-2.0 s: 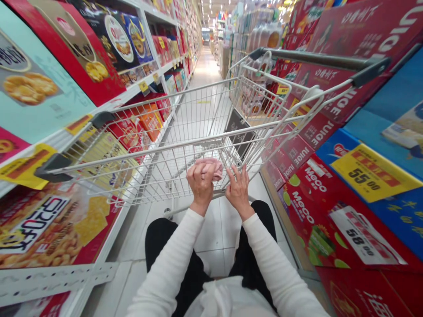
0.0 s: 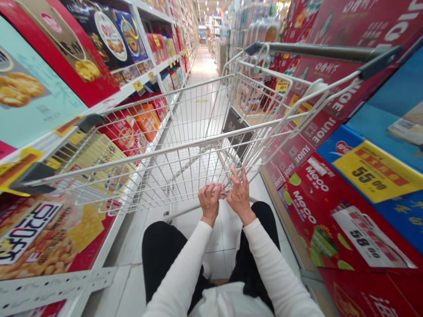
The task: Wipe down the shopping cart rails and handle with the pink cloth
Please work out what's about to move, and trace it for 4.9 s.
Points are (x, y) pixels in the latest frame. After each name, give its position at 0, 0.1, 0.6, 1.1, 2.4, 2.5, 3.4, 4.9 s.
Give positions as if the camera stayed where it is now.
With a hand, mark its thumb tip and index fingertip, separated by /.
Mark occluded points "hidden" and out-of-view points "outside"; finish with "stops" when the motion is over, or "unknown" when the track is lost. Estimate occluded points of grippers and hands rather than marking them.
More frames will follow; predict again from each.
pink cloth: (215, 190) (217, 188) (209, 189) (198, 191) (179, 206) (174, 197) (168, 192) (189, 161)
wire shopping cart: (202, 138) (202, 138) (203, 137) (199, 139) (196, 145) (197, 144) (194, 147) (179, 154)
left hand: (220, 189)/(221, 184) (221, 188)/(223, 182) (213, 192)/(215, 187) (202, 193)/(201, 187) (181, 203)/(183, 197) (177, 203)/(178, 196) (175, 195)/(170, 186) (194, 167)/(191, 155)
right hand: (234, 188)/(228, 178) (232, 187)/(228, 178) (233, 188)/(227, 177) (217, 186)/(210, 173) (219, 190)/(211, 175) (220, 190)/(211, 176) (223, 192)/(213, 176) (222, 167)/(216, 139)

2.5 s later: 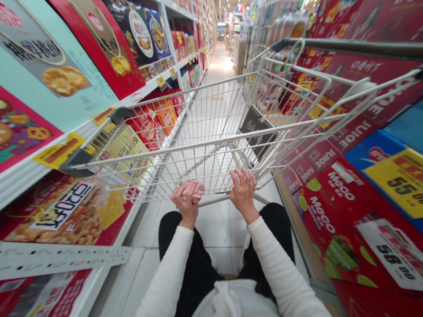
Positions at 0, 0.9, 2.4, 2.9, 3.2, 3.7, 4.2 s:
pink cloth: (192, 189) (190, 182) (218, 154) (218, 168) (178, 175) (193, 177) (230, 163)
wire shopping cart: (217, 139) (215, 142) (209, 146) (211, 147) (212, 147) (215, 148) (212, 152)
left hand: (195, 195)/(196, 189) (196, 186)/(192, 177) (222, 159)/(220, 148) (217, 169)/(217, 163) (184, 171)/(179, 166) (197, 177)/(196, 170) (235, 170)/(237, 164)
right hand: (236, 186)/(229, 172) (239, 189)/(232, 172) (251, 161)/(246, 134) (248, 160)/(239, 136) (246, 161)/(237, 138) (248, 164)/(237, 142) (249, 166)/(236, 144)

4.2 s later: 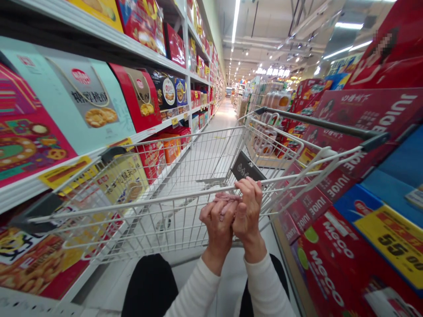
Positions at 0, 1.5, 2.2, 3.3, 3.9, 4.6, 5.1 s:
pink cloth: (227, 202) (202, 217) (206, 215) (203, 236) (200, 244) (192, 244) (205, 238)
left hand: (230, 209)/(233, 203) (210, 225)/(209, 212) (215, 224)/(213, 211) (209, 236)/(208, 231) (205, 241)/(205, 236) (191, 247)/(193, 240) (204, 241)/(205, 233)
right hand: (243, 207)/(233, 185) (218, 235)/(214, 218) (228, 237)/(223, 220) stops

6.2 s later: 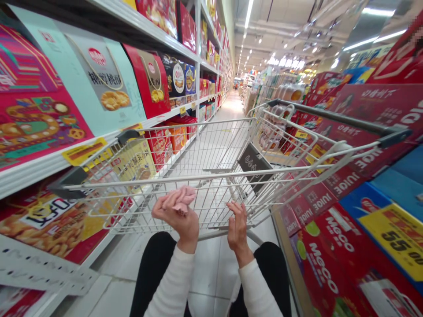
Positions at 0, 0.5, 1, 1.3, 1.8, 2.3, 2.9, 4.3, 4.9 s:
pink cloth: (182, 198) (176, 191) (172, 184) (176, 179) (141, 171) (200, 174) (201, 186) (196, 199) (192, 198)
wire shopping cart: (218, 175) (212, 174) (209, 173) (210, 172) (212, 170) (214, 168) (215, 167) (218, 170) (220, 172)
left hand: (184, 202)/(187, 194) (178, 190)/(180, 183) (173, 184)/(173, 175) (170, 181)/(178, 169) (138, 180)/(146, 166) (190, 180)/(202, 170) (198, 185)/(202, 178) (194, 198)/(195, 193) (192, 201)/(195, 193)
right hand: (231, 219)/(228, 207) (220, 196)/(220, 181) (214, 191)/(209, 172) (215, 188)/(211, 170) (227, 181)/(220, 170) (231, 181)/(224, 167) (224, 185)/(223, 165) (220, 190)/(224, 170) (210, 206)/(208, 194)

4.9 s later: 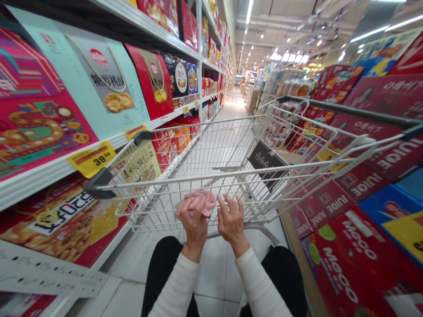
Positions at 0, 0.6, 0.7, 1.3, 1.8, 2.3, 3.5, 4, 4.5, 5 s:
pink cloth: (202, 202) (203, 202) (206, 199) (201, 204) (203, 219) (203, 222) (198, 208) (203, 200) (188, 195) (141, 198)
left hand: (202, 205)/(205, 197) (204, 207)/(208, 198) (206, 203)/(211, 194) (204, 210)/(207, 203) (207, 222)/(206, 215) (203, 223)/(205, 218) (204, 217)/(202, 205) (206, 204)/(206, 194) (185, 197)/(183, 187) (148, 195)/(139, 189)
right hand: (220, 209)/(217, 196) (219, 213)/(217, 202) (219, 214)/(217, 202) (223, 219)/(218, 206) (223, 220)/(219, 208) (223, 219)/(219, 208) (222, 220)/(218, 208) (223, 210)/(223, 194) (224, 197)/(220, 172) (229, 197)/(224, 174)

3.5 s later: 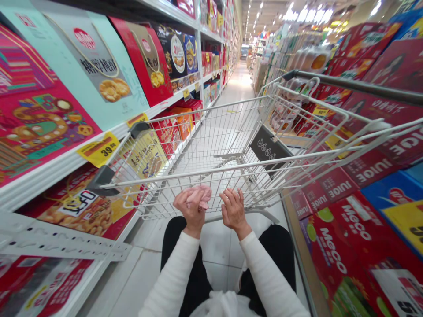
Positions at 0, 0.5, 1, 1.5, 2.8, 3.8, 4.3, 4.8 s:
pink cloth: (199, 196) (203, 190) (188, 186) (144, 190) (195, 167) (197, 190) (191, 193) (190, 196)
wire shopping cart: (230, 159) (230, 161) (228, 162) (225, 160) (221, 156) (221, 160) stops
left hand: (204, 204)/(203, 194) (205, 194)/(205, 184) (185, 187)/(183, 179) (150, 187)/(141, 182) (191, 170)/(195, 161) (199, 191)/(202, 185) (193, 193)/(193, 188) (193, 196)/(192, 191)
right hand: (223, 206)/(219, 196) (222, 199)/(221, 185) (221, 188)/(217, 165) (227, 188)/(221, 166) (212, 182)/(211, 161) (213, 185)/(210, 163) stops

